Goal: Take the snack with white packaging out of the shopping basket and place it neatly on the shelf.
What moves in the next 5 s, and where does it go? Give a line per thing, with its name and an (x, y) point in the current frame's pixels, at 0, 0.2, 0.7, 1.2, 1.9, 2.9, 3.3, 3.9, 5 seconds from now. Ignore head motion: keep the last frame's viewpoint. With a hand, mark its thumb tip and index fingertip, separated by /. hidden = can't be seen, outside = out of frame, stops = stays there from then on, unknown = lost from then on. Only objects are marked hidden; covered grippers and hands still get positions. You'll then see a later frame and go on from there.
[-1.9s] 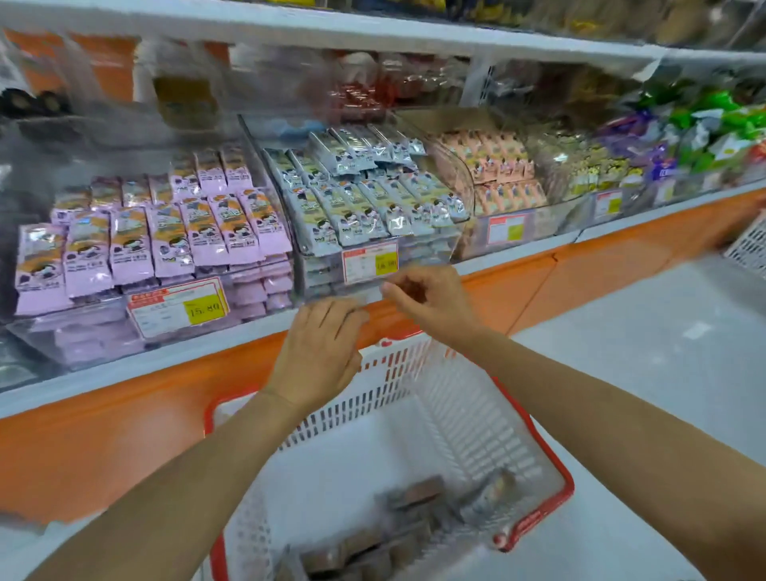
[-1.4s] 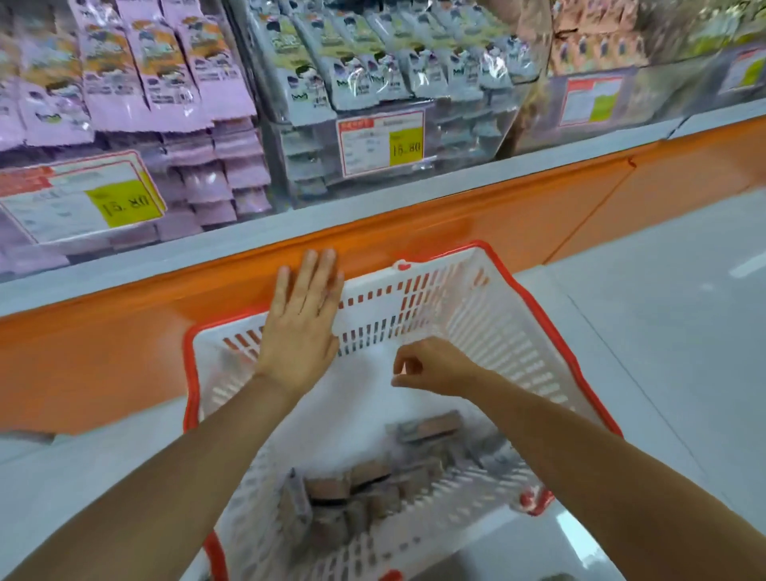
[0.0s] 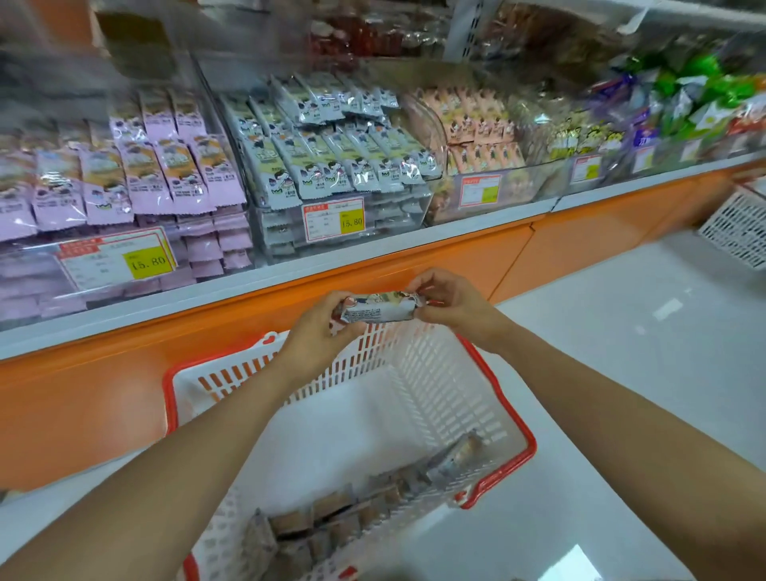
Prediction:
white snack packet: (379, 308) (389, 299) (378, 142) (263, 94) (276, 101) stops
white snack packet: (333, 503) (333, 503) (333, 503) hidden hidden (330, 505) (327, 449) (369, 317) (263, 98)
left hand: (365, 319)/(361, 296) (375, 310)/(374, 285) (289, 210)/(285, 158) (296, 213)/(271, 153) (305, 249)/(310, 199) (291, 355)/(291, 304) (292, 355)/(292, 303) (368, 331)/(361, 315) (255, 219)/(235, 151)
right hand: (413, 317)/(410, 295) (415, 314)/(410, 286) (399, 163)/(409, 145) (269, 103)/(288, 90) (330, 138)/(332, 147) (341, 493)/(337, 488) (337, 439)/(340, 430) (372, 306)/(378, 305) (284, 113)/(294, 92)

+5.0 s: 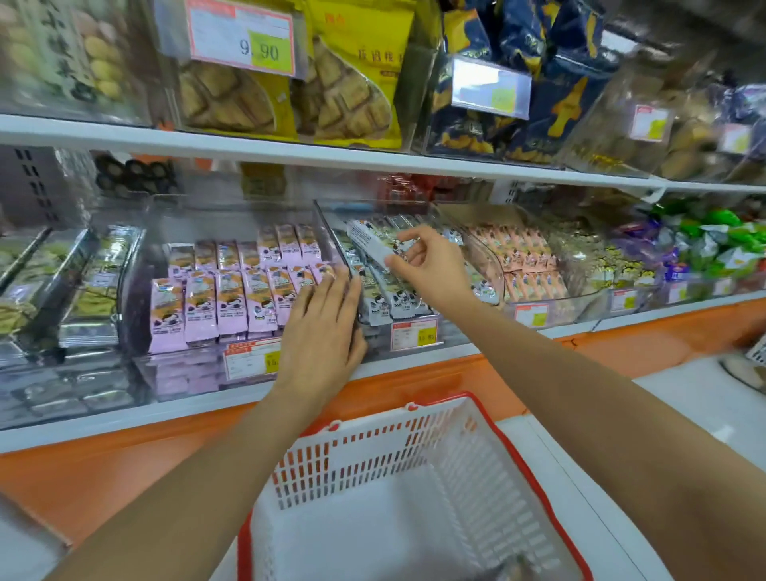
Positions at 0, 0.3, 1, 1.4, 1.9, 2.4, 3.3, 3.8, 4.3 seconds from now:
white snack packet: (377, 244) (352, 239) stops
white snack packet: outside outside outside outside outside outside (423, 428) (474, 355) (487, 269)
left hand: (357, 329)/(350, 279) (359, 326)/(350, 278) (371, 343)/(374, 306) (373, 433)/(378, 406) (335, 479)/(344, 428) (338, 470)/(346, 424) (425, 442)/(419, 424) (455, 359)/(455, 349) (416, 346)/(421, 297)
right hand: (389, 255)/(398, 240) (354, 240)/(368, 236) (389, 265)/(390, 269) (413, 392)/(419, 401) (367, 559)/(368, 549) outside (426, 431)/(430, 405) (482, 375)/(483, 354) (489, 276)/(500, 268)

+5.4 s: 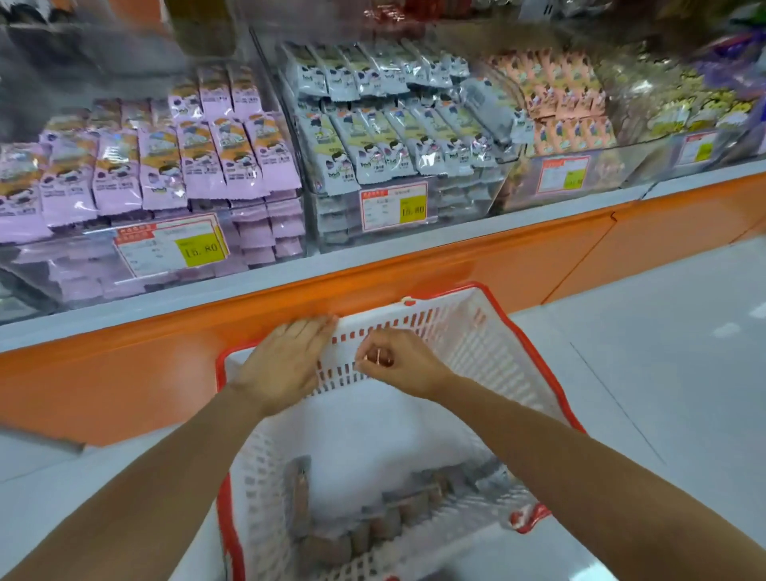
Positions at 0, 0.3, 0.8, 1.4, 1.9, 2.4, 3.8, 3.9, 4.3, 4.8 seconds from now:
white snack packet: (298, 495) (298, 495) (301, 498) (349, 389) (410, 340) (458, 238) (486, 111) stops
white snack packet: hidden hidden hidden hidden hidden hidden (385, 522) (385, 522) (383, 516) (378, 492)
left hand: (310, 383)/(325, 323) (307, 381)/(325, 323) (308, 370)/(328, 322) (332, 360)/(335, 322) (397, 333)/(400, 326) (423, 233)/(407, 191) (318, 364)/(333, 304) (325, 360)/(334, 301) (324, 366)/(337, 315) (321, 365)/(339, 314)
right hand: (358, 361)/(359, 363) (322, 440)/(310, 430) (309, 486)/(297, 467) (352, 379)/(363, 390) (427, 322)/(420, 335) (487, 260)/(488, 239) (370, 390)/(374, 385) (364, 421)/(368, 416) (380, 524)/(375, 501) (379, 485)/(375, 473)

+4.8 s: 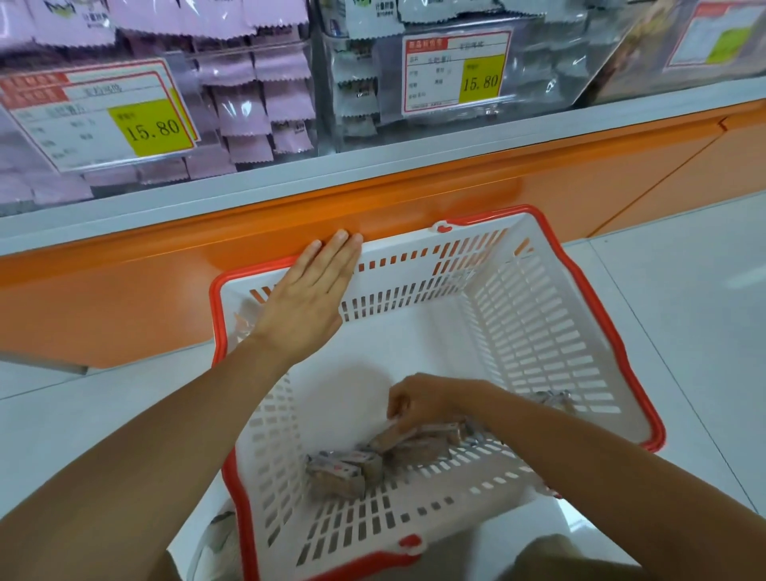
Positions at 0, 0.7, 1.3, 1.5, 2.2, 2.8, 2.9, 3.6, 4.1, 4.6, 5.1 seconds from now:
white snack packet: (394, 436) (450, 273) (576, 92) outside outside outside stops
white snack packet: hidden (541, 426) (541, 426) (541, 426) (541, 426) (541, 426) (541, 426) (541, 427) (535, 415) (468, 296) (454, 284)
left hand: (333, 301)/(355, 243) (459, 265)/(454, 232) (440, 122)/(474, 83) (411, 112)/outside (419, 161)/(466, 78) (367, 296)/(384, 224) (378, 291)/(394, 225) (379, 300)/(389, 237) (386, 299)/(392, 235) (451, 293)/(461, 285) (438, 284)/(447, 257)
right hand: (394, 427)/(389, 414) (461, 232)/(456, 237) (576, 159)/(623, 95) outside outside (426, 319)/(428, 312) (424, 356)/(425, 346) (496, 429)/(493, 428) (497, 406)/(495, 407) (501, 261)/(500, 266) (484, 306)/(486, 266)

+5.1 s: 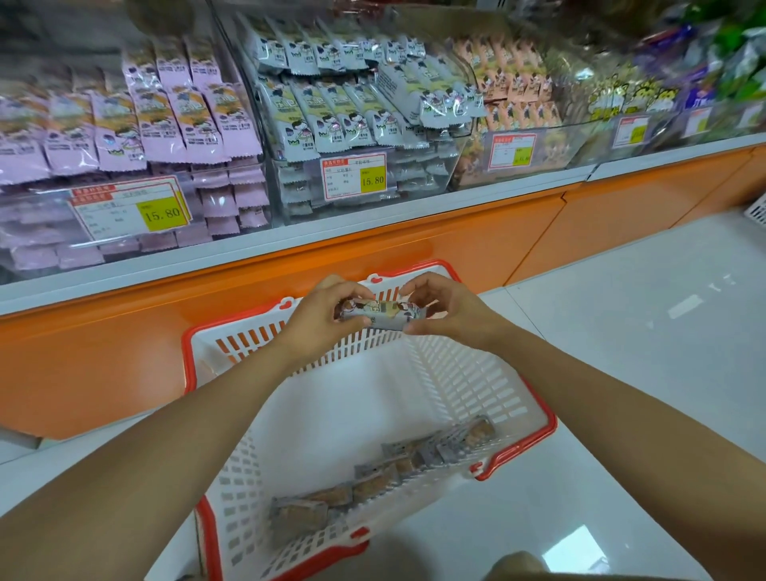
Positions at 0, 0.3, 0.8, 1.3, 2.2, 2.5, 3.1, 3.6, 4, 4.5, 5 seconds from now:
white snack packet: (381, 314) (397, 266) (391, 89) (386, 98) hidden hidden (388, 93) stops
white snack packet: (467, 437) (467, 437) (467, 437) (467, 437) (462, 432) (460, 430) (393, 290) (394, 241) (388, 95) (351, 99) (355, 101)
left hand: (369, 316)/(374, 295) (372, 266)/(368, 228) (328, 191)/(321, 118) (335, 229)/(351, 175) (350, 316)/(346, 258) (351, 316)/(347, 260) (397, 316)/(390, 298) (385, 248)/(371, 199) (321, 192)/(311, 120) (312, 208)/(310, 123) (357, 308)/(367, 257)
right hand: (403, 328)/(402, 298) (420, 285)/(419, 261) (405, 106)/(422, 82) (394, 113)/(405, 110) (445, 447)/(438, 441) (436, 424)/(437, 422) (416, 266)/(416, 265) (417, 254)/(413, 229) (401, 108)/(405, 82) (338, 99)/(353, 86) (403, 328)/(404, 325)

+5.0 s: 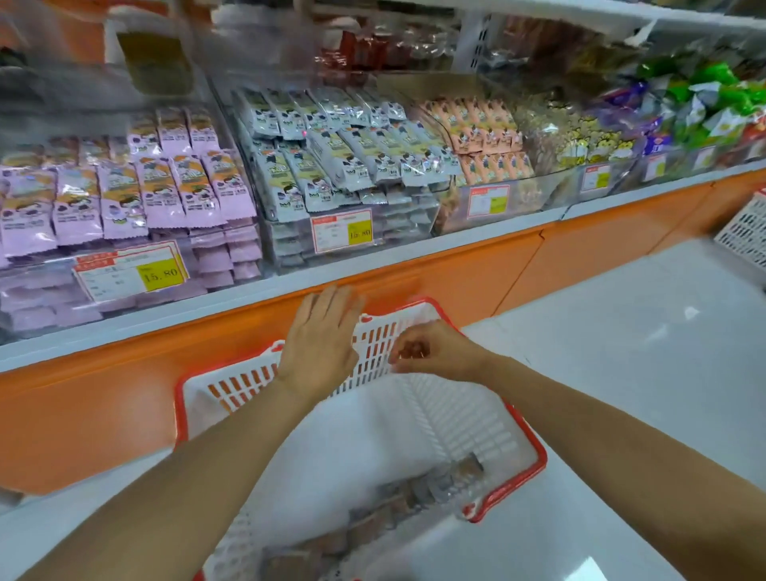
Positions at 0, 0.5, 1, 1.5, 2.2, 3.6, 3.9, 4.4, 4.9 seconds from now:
white snack packet: (458, 474) (441, 458) (425, 444) (382, 350) (381, 222) (312, 156) (312, 156) hidden hidden
white snack packet: hidden hidden hidden (444, 477) (444, 477) (444, 477) (444, 477) (416, 441) (384, 401)
left hand: (347, 348)/(356, 298) (344, 354)/(338, 300) (342, 357)/(338, 307) (391, 368)/(387, 339) (318, 264)/(304, 200) (332, 352)/(333, 295) (329, 362)/(325, 304) (331, 356)/(324, 302) (363, 360)/(360, 319)
right hand: (393, 367)/(394, 364) (439, 492)/(430, 487) (417, 425)/(416, 424) (418, 331)/(415, 332) (407, 237)/(406, 212) (374, 354)/(377, 346) (398, 453)/(400, 445) (420, 493)/(418, 471) (390, 381)/(395, 384)

